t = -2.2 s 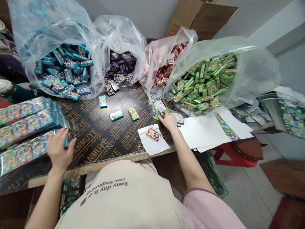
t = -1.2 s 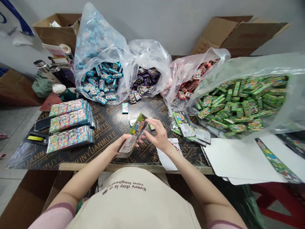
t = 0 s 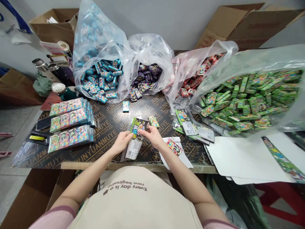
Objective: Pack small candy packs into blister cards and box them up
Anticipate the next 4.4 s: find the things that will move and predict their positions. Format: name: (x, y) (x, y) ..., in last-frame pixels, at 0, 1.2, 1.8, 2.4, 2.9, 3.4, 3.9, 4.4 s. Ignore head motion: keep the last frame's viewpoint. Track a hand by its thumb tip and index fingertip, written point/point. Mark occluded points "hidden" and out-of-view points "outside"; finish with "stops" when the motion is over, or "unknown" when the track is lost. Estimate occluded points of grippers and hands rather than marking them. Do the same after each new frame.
green printed packaging sleeve: (135, 140) (139, 147) (139, 150) (133, 136) (128, 128) (117, 136) (116, 138) (115, 136)
blue candy pack: (136, 121) (136, 121) (136, 121) (136, 121) (136, 122) (136, 123) (135, 128) (133, 132)
left hand: (135, 134)/(132, 140) (135, 133)/(136, 134) (137, 135)/(137, 136) (120, 127)/(119, 125) (129, 141)/(128, 130) (122, 144)/(124, 128) (127, 143)/(126, 124) (125, 140)/(125, 120)
right hand: (140, 128)/(139, 124) (146, 131)/(142, 130) (145, 135)/(144, 135) (141, 143)/(144, 124) (138, 119)/(135, 113) (138, 129)/(137, 123) (138, 133)/(138, 118) (137, 138)/(130, 124)

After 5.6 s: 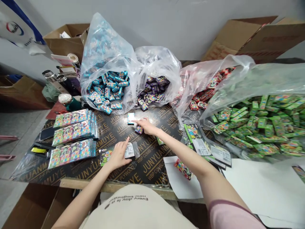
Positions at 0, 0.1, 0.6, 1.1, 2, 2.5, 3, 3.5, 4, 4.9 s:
green printed packaging sleeve: (118, 153) (115, 153) (116, 152) (125, 151) (127, 154) (128, 155) (127, 157) (125, 161) (123, 164) (126, 161)
purple candy pack: (139, 128) (141, 135) (142, 137) (142, 148) hidden hidden hidden hidden hidden hidden
handful of red candy packs: hidden hidden hidden hidden hidden hidden (200, 110) (165, 121) stops
red candy pack: hidden hidden hidden hidden hidden hidden hidden hidden (147, 145) (148, 156)
left hand: (130, 159)/(129, 137) (128, 158)/(128, 137) (128, 154)/(126, 134) (135, 157)/(133, 134) (137, 160)/(144, 152) (138, 159)/(144, 152) (138, 159)/(144, 152) (138, 165)/(143, 154) (144, 146)/(142, 141) (133, 168)/(133, 144)
right hand: (144, 128)/(132, 121) (147, 136)/(137, 126) (140, 143)/(143, 127) (141, 161)/(140, 137) unknown

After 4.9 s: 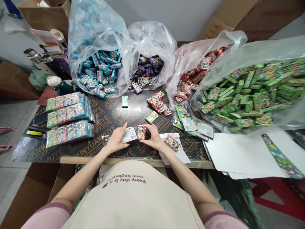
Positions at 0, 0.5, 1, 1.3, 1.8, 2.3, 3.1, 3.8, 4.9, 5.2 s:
green printed packaging sleeve: (122, 137) (122, 139) (120, 139) (121, 138) (129, 132) (138, 141) (139, 143) (143, 144) (141, 144) (139, 144)
green candy pack: (152, 117) (152, 117) (145, 130) (141, 136) (138, 126) hidden hidden hidden hidden hidden
left hand: (128, 144)/(127, 123) (132, 147)/(137, 128) (134, 143)/(136, 135) (135, 143)/(138, 122) (139, 136)/(131, 113) (132, 123)/(134, 124) (139, 126)/(137, 125) (140, 128)/(140, 129) (139, 128)/(138, 130) (139, 128)/(138, 130)
right hand: (140, 141)/(142, 126) (149, 121)/(156, 108) (144, 137)/(144, 121) (140, 144)/(137, 127) (140, 135)/(139, 115) (142, 119)/(147, 114) (147, 125)/(145, 125) (155, 130)/(152, 125) (151, 123)/(154, 125) (139, 127)/(143, 127)

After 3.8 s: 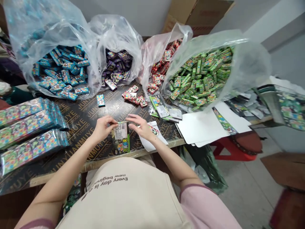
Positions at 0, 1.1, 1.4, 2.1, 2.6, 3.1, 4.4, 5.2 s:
green printed packaging sleeve: (121, 138) (111, 139) (107, 140) (108, 134) (106, 133) (110, 138) (99, 143) (96, 140)
left hand: (117, 124)/(118, 124) (117, 124)/(116, 126) (116, 124)/(115, 126) (109, 131)/(111, 122) (116, 141)/(121, 133) (117, 129)/(115, 123) (113, 129)/(112, 131) (112, 140)/(111, 136)
right hand: (131, 122)/(128, 119) (126, 117)/(129, 117) (116, 123)/(120, 122) (145, 116)/(144, 115) (150, 123)/(148, 125) (124, 121)/(125, 115) (113, 127)/(117, 127) (123, 115)/(123, 114)

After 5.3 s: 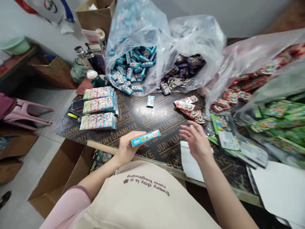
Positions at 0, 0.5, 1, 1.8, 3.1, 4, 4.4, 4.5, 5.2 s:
green printed packaging sleeve: (145, 139) (100, 125) stops
red candy pack: hidden (200, 156) (221, 160) (231, 172) stops
blank white backing sheet: (194, 162) (194, 162) (200, 165) outside hidden hidden hidden hidden hidden
white sticker sheet: hidden hidden hidden hidden (294, 182) (179, 144) (186, 138) (186, 138) (184, 166)
left hand: (142, 141)/(144, 135) (113, 130)/(107, 115) (187, 150)/(183, 140) (189, 174)/(196, 166) (189, 176)/(190, 171) (175, 147)/(171, 145) (173, 149)/(165, 127) (174, 152)/(169, 132) (178, 141)/(173, 144)
right hand: (187, 126)/(185, 123) (203, 151)/(206, 147) (214, 164)/(221, 158) outside (260, 178)/(250, 174) (198, 161)/(204, 149) (190, 160)/(195, 146) (190, 160)/(192, 149) (205, 156)/(200, 159)

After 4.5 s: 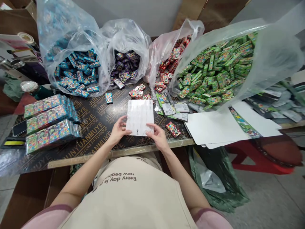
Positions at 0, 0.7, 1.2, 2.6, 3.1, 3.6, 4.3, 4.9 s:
white sticker sheet: (140, 118) (141, 138) (140, 139) (140, 132) (143, 133) (140, 132) (143, 130) (145, 129)
left hand: (133, 132)/(128, 118) (131, 121)/(130, 126) (131, 125)/(129, 127) (134, 125)/(134, 128) (135, 125)/(136, 127) (132, 121)/(132, 126) (128, 117)/(128, 121) (133, 115)/(132, 118)
right hand: (146, 132)/(147, 124) (151, 124)/(151, 129) (151, 127)/(151, 130) (145, 125)/(145, 128) (145, 126)/(145, 126) (146, 123)/(143, 126) (153, 120)/(152, 115) (160, 115)/(159, 113)

